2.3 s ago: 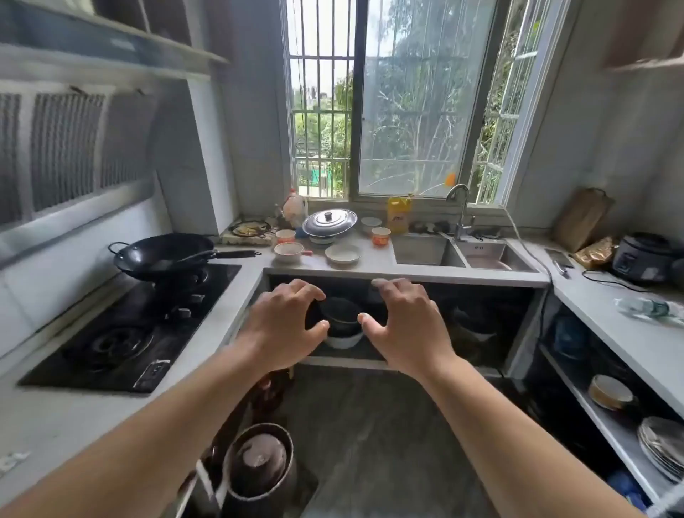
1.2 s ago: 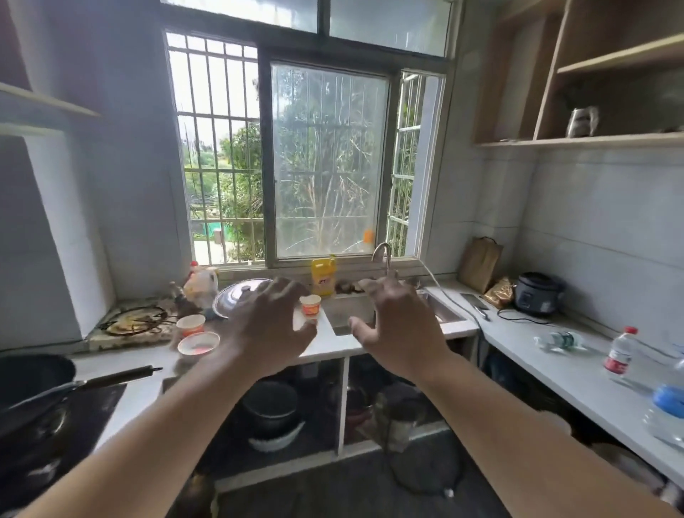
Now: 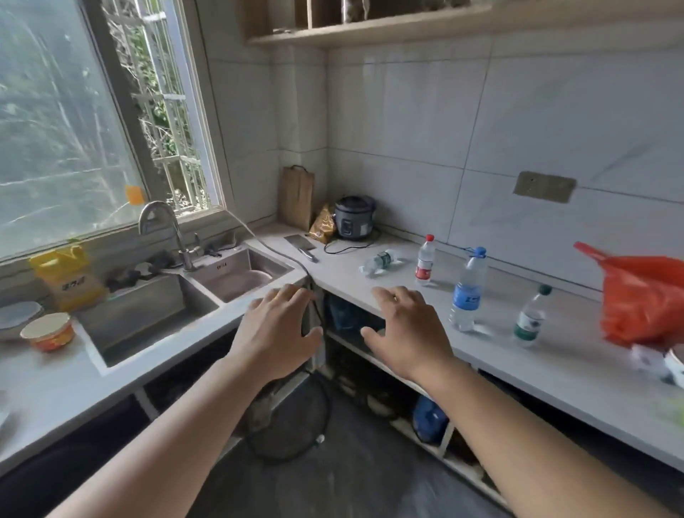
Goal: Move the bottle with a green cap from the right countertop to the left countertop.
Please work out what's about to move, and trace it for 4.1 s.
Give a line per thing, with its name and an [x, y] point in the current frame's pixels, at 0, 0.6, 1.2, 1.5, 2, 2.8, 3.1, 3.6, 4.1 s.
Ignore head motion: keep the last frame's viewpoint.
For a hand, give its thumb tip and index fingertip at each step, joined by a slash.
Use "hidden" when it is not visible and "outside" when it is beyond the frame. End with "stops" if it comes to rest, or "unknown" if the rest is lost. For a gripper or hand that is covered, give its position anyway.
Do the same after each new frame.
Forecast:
left hand: [323, 324]/[314, 289] [400, 300]/[403, 277] [507, 313]/[510, 293] [531, 313]/[530, 294] [535, 309]/[534, 293] [527, 318]/[522, 308] [521, 316]/[514, 306] stops
right hand: [360, 324]/[372, 292] [442, 316]/[460, 295] [552, 332]/[572, 318] [569, 328]/[587, 311] [561, 307]/[581, 295] [528, 299]/[549, 297] [523, 302]/[542, 299] [524, 306]/[538, 302] [533, 295]/[545, 294]

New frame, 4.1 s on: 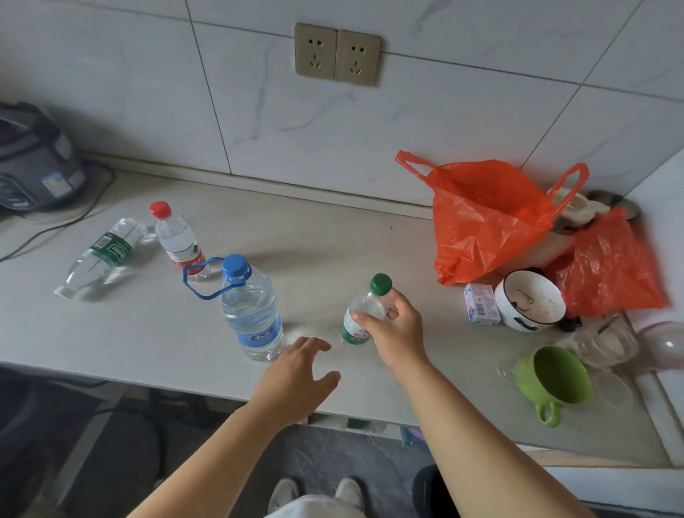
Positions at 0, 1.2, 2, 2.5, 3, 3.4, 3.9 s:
small clear bottle with green cap: [364, 311] [439, 365] outside hidden hidden hidden hidden
left hand: [339, 370]/[329, 342] [387, 420]/[367, 378] outside unknown
right hand: [353, 315]/[370, 294] [433, 380]/[448, 330] outside unknown

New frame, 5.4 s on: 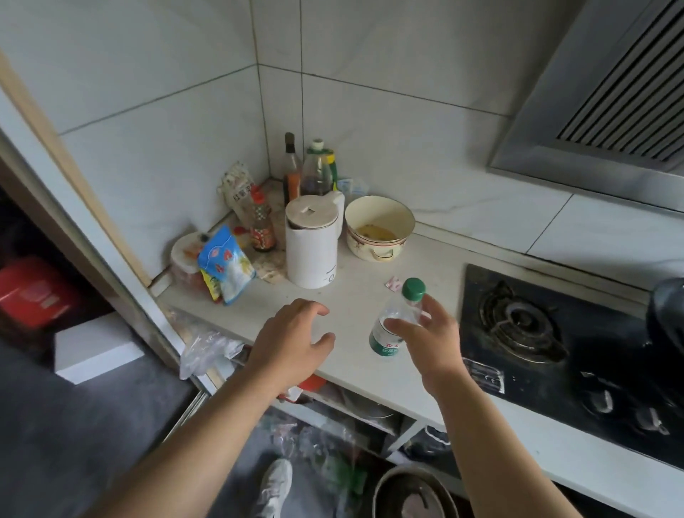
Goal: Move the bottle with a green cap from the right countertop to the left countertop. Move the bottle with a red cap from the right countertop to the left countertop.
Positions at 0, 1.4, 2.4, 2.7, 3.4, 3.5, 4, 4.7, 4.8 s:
small clear bottle with green cap: [395, 319] [338, 265] [338, 268] [338, 268] hidden hidden hidden hidden hidden
left hand: [334, 333]/[326, 309] [312, 269]/[313, 258] [383, 329]/[392, 312] [435, 408]/[448, 384] outside outside unknown
right hand: [386, 324]/[409, 292] [325, 259]/[350, 247] [410, 342]/[436, 320] [466, 425]/[508, 402] outside outside unknown

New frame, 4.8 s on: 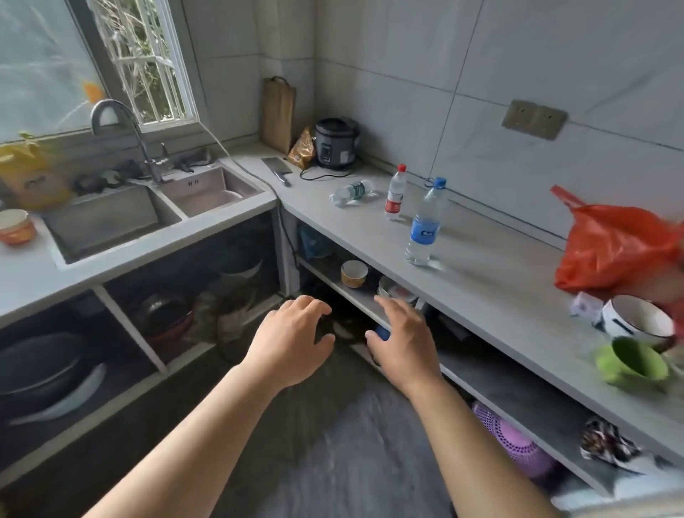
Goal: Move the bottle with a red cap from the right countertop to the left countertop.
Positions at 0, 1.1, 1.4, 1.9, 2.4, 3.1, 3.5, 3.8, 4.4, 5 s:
small clear bottle with red cap: [395, 192] [395, 192] [395, 192] [395, 192] [395, 192] [395, 192] [395, 192] [394, 192] [395, 192] [373, 173]
left hand: [333, 333]/[329, 306] [363, 241]/[367, 228] [384, 224]/[385, 215] [409, 218]/[409, 208] [375, 204]/[374, 197] [333, 184]/[334, 180] [355, 173]/[356, 169] [362, 167]/[362, 165] [357, 166]/[358, 168] [345, 159]/[347, 160]
right hand: [368, 334]/[376, 301] [381, 251]/[390, 231] [408, 230]/[417, 216] [421, 229]/[429, 217] [383, 213]/[389, 201] [367, 190]/[374, 185] [388, 173]/[406, 177] [390, 177]/[408, 181] [386, 180]/[397, 179] [365, 163]/[371, 159]

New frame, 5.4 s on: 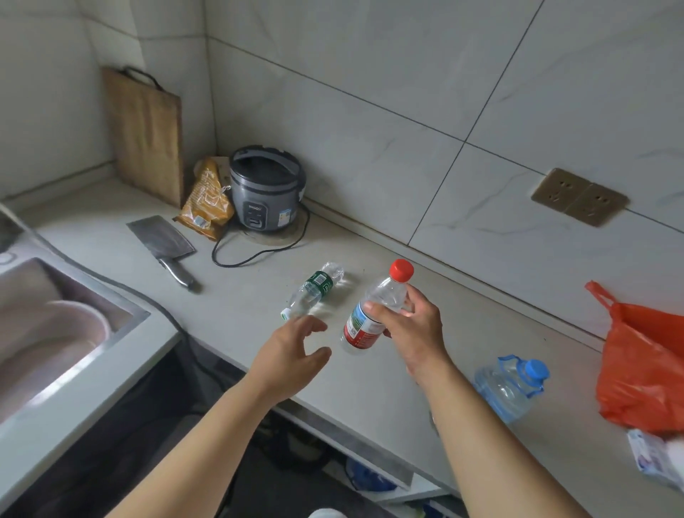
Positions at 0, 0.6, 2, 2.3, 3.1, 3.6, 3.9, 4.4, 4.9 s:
small clear bottle with red cap: [375, 309] [321, 381] hidden hidden hidden hidden hidden hidden hidden
left hand: [328, 347]/[325, 327] [270, 473]/[252, 432] unknown
right hand: [367, 306]/[376, 291] [321, 398]/[325, 364] unknown

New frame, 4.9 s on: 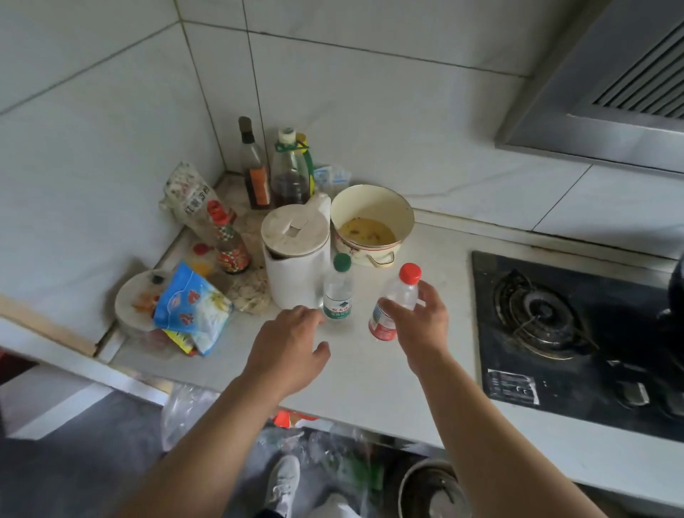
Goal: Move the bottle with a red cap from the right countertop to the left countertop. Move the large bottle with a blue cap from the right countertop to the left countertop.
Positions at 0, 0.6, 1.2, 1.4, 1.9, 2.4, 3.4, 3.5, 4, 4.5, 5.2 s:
small clear bottle with red cap: [393, 303] [378, 278] [377, 283] [377, 283] [377, 283] hidden hidden hidden hidden hidden hidden
left hand: [327, 341]/[321, 319] [320, 327]/[319, 309] [328, 344]/[331, 324] [355, 364]/[362, 343] outside/[503, 490] outside unknown
right hand: [380, 300]/[406, 280] [363, 271]/[388, 257] [370, 322]/[393, 304] [392, 363]/[410, 343] outside/[546, 517] outside unknown

